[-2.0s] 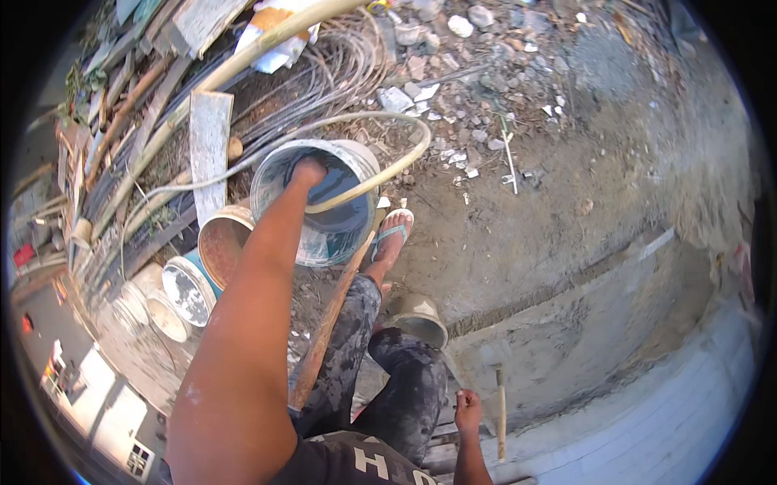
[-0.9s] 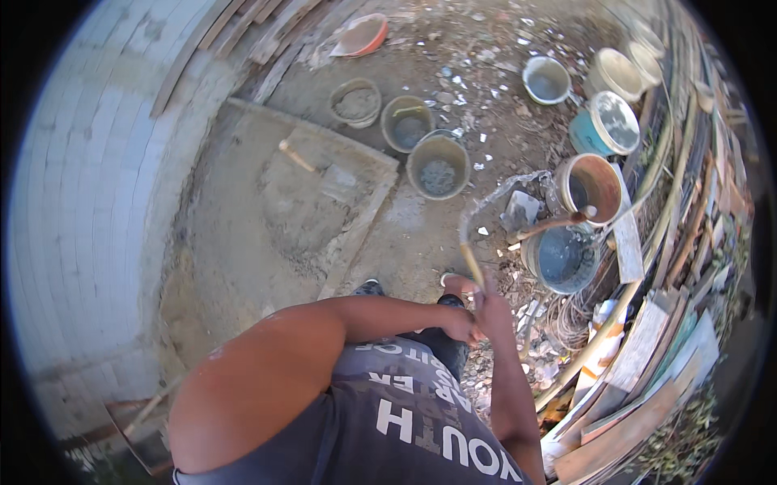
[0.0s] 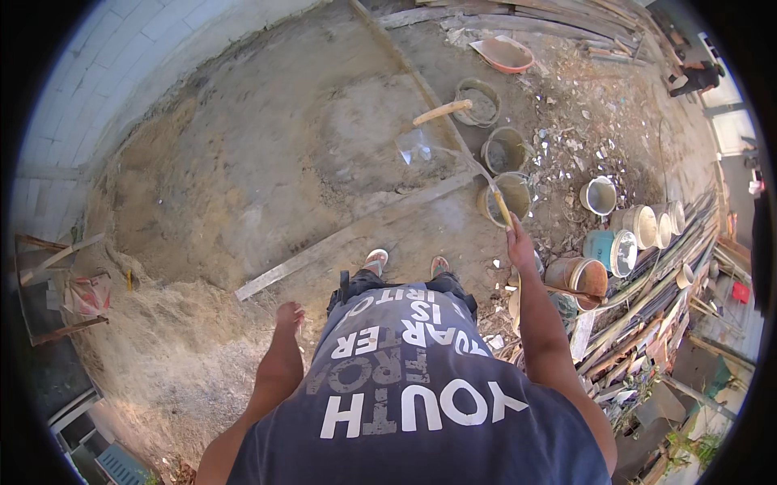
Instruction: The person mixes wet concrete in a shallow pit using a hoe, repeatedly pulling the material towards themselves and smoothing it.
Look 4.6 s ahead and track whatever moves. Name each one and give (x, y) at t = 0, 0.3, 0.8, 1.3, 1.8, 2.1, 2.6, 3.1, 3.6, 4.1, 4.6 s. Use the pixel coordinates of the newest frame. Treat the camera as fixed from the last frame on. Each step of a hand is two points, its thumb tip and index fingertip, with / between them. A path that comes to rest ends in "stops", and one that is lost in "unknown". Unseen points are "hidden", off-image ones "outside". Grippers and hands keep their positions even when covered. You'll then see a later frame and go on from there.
yellow water hose: (505, 212) (513, 207) (500, 205) (485, 209) (496, 207) (495, 206) (502, 205) (494, 198) stops
left hand: (289, 302)/(291, 300) (341, 274)/(342, 274) (368, 284)/(368, 284) stops
right hand: (507, 228)/(511, 212) (522, 222)/(525, 207) (519, 223)/(518, 208) (504, 224)/(502, 211) (514, 221)/(514, 208) (515, 220)/(515, 208) (518, 218)/(519, 206) (514, 216)/(513, 200) (512, 212)/(513, 197) (512, 215)/(514, 202) (514, 216)/(515, 203)

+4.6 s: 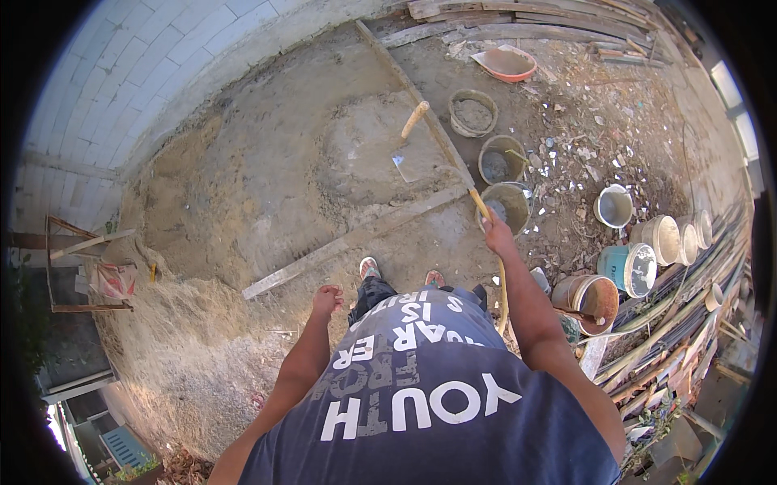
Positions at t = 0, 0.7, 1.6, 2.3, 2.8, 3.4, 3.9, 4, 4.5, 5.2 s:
yellow water hose: (482, 207) (488, 213) (531, 317) (559, 340) (530, 364) (530, 364) (530, 364) hidden hidden hidden
wooden-handled hoe: (412, 124) (412, 124) (412, 124) (412, 124) (412, 124) (404, 120) (412, 155) (417, 164) (426, 179) (399, 174)
left hand: (336, 284)/(338, 286) (339, 283)/(339, 284) (413, 223)/(411, 223) (560, 346)/(553, 349) (429, 296)/(427, 298) (426, 107)/(416, 112) (422, 147)/(422, 150) (428, 167)/(428, 170) (449, 211)/(444, 219) (408, 209)/(407, 216)
right hand: (486, 219)/(491, 206) (489, 222)/(495, 210) (536, 322)/(543, 328) (554, 355)/(549, 354) (530, 360)/(538, 376) (492, 289)/(483, 301) (473, 174)/(483, 180) (465, 156)/(472, 160) (413, 171)/(421, 176) (388, 173)/(394, 174)

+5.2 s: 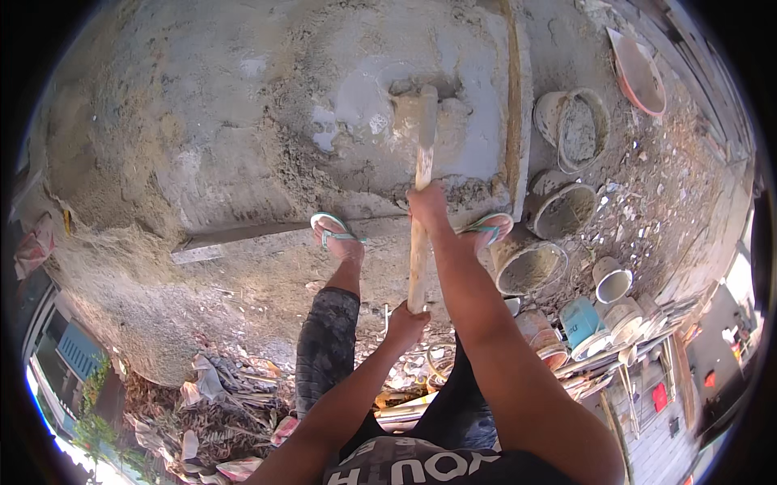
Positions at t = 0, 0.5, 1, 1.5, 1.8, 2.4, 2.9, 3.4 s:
wooden-handled hoe: (422, 182) (463, 176) (450, 153) (439, 139) (493, 115) (461, 181) (463, 123) (474, 178)
left hand: (430, 311)/(421, 309) (467, 304)/(457, 295) (485, 263)/(477, 265) (455, 278)/(445, 271) (533, 222)/(522, 221) (468, 300)/(458, 297) (461, 254)/(450, 246) (501, 292)/(491, 291)
right hand: (409, 188)/(417, 188) (450, 189)/(458, 184) (447, 147)/(457, 147) (437, 165)/(451, 157) (484, 102)/(488, 108) (452, 179)/(461, 182) (459, 124)/(472, 123) (471, 174)/(483, 171)

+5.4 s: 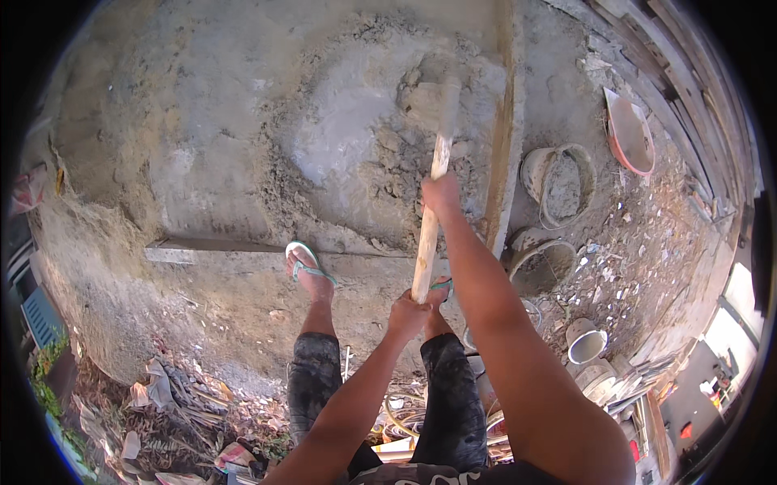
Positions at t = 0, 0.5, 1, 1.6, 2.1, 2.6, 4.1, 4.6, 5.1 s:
wooden-handled hoe: (437, 182) (439, 149) (406, 175) (381, 94) (445, 222) (351, 125) (350, 269) (359, 192) (343, 268)
left hand: (430, 308)/(420, 296) (407, 287)/(397, 277) (412, 301)/(401, 292) (391, 241)/(382, 235) (431, 347)/(422, 334) (382, 262)/(373, 258) (412, 337)/(408, 342) (429, 333)/(422, 336) (384, 375)/(379, 382)
right hand: (426, 182)/(434, 180) (406, 162)/(421, 156) (397, 174)/(403, 176) (365, 109)/(379, 106) (429, 221)/(433, 228) (342, 126)/(357, 122) (338, 236)/(351, 217) (349, 207)/(368, 194) (331, 254)/(343, 250)

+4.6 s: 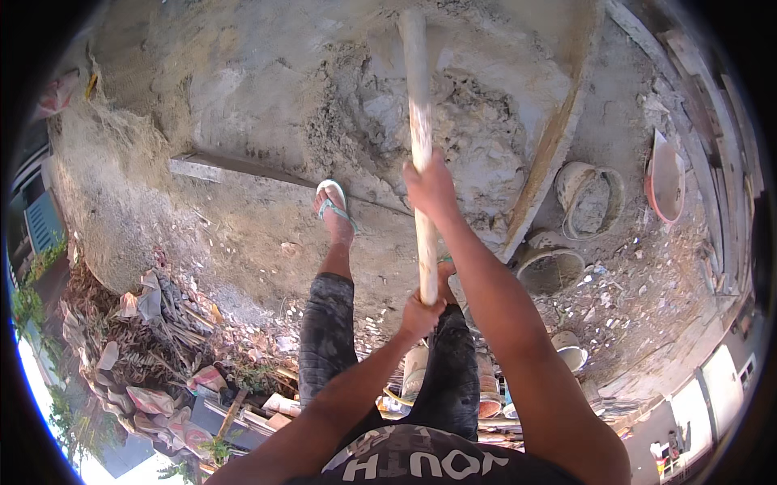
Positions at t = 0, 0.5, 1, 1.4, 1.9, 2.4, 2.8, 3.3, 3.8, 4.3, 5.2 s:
wooden-handled hoe: (422, 152) (384, 217) (438, 234) (468, 208) (460, 200) (529, 175) (433, 180) (481, 114) (488, 194) (488, 251) (438, 237)
left hand: (448, 299)/(440, 300) (398, 327)/(392, 332) (487, 341)/(474, 331) (441, 335)/(434, 327) (423, 327)/(419, 321) (498, 275)/(492, 266) (352, 274)/(348, 264) (453, 227)/(445, 220) (443, 322)/(438, 310) (463, 346)/(454, 334) (348, 333)/(340, 315)
right hand: (411, 162)/(430, 156) (373, 201)/(384, 201) (420, 202)/(424, 209) (454, 212)/(462, 208) (454, 198)/(465, 198) (522, 154)/(521, 164) (440, 155)/(447, 162) (464, 97)/(466, 102) (481, 192)/(491, 193) (483, 229)/(482, 237) (428, 221)/(436, 222)

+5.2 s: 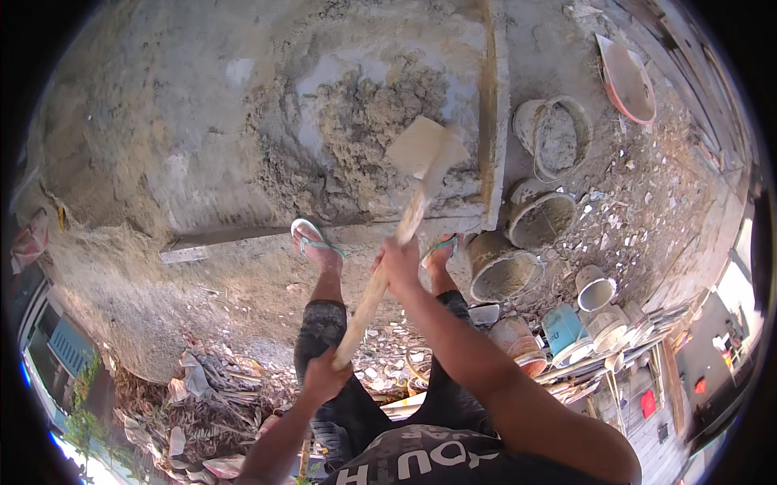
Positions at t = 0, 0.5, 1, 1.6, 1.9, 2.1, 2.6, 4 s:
yellow water hose: hidden hidden hidden hidden hidden hidden (462, 391) (462, 343)
wooden-handled hoe: (397, 242) (400, 134) (431, 193) (460, 250) (503, 303) (477, 338) (455, 291) (524, 278)
left hand: (350, 359)/(339, 345) (405, 257)/(396, 253) (432, 325)/(421, 316) (436, 356)/(427, 354) (410, 387)/(400, 386) (381, 365)/(371, 366) (390, 295)/(373, 289) (248, 355)/(246, 349)
right hand: (380, 233)/(389, 229) (388, 122)/(402, 121) (421, 199)/(433, 196) (428, 237)/(440, 228) (451, 286)/(447, 269) (473, 343)/(476, 339) (454, 399)/(451, 400) (460, 367)/(472, 355)

